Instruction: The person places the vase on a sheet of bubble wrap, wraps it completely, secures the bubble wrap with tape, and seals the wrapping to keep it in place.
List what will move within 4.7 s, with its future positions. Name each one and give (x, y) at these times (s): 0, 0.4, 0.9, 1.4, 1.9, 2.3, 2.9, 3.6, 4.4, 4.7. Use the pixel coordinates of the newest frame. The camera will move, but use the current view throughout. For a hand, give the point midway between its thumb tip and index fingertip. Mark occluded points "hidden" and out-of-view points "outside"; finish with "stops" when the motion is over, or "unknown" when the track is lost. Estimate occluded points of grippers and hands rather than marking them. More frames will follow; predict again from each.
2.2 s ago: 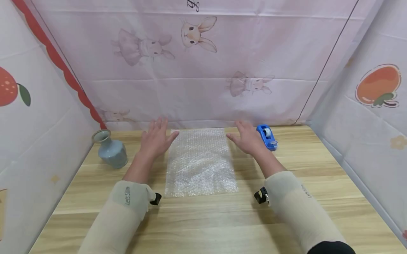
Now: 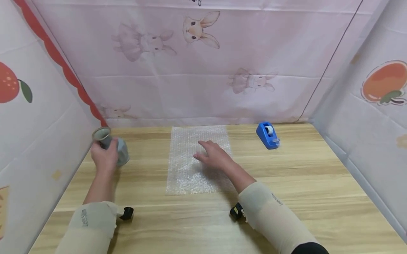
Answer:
blue-grey ceramic vase: (114, 150) (127, 146) (159, 145) (177, 146) (182, 146) (189, 145) (200, 154) (202, 166) stops
left hand: (109, 136) (117, 135) (147, 135) (166, 136) (169, 136) (172, 135) (184, 154) (185, 169) (194, 166) (195, 165)
right hand: (194, 148) (191, 148) (186, 148) (189, 141) (189, 141) (198, 141) (208, 151) (210, 166) stops

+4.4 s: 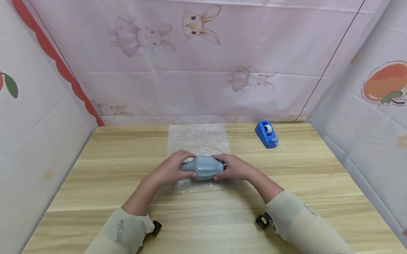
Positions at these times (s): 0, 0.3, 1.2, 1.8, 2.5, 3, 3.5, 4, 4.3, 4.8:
left hand: (193, 165) (194, 164) (202, 165) (203, 166) (201, 173) (204, 173) (201, 172) (200, 168) (202, 162) (204, 164)
right hand: (209, 167) (208, 167) (209, 174) (211, 189) (213, 189) (212, 181) (213, 177) (209, 178) (207, 169) (207, 163)

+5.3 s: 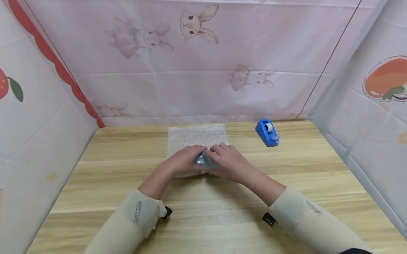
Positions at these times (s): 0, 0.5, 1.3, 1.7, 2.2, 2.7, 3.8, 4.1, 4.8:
left hand: (204, 161) (203, 160) (202, 158) (204, 158) (202, 161) (202, 157) (200, 151) (200, 148) (201, 145)
right hand: (204, 162) (202, 161) (200, 159) (200, 156) (200, 155) (201, 154) (203, 146) (201, 155) (202, 156)

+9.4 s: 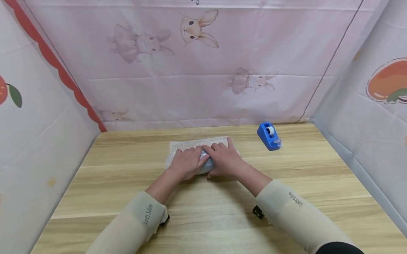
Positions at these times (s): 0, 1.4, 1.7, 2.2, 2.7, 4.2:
left hand: (202, 153) (211, 158) (207, 164) stops

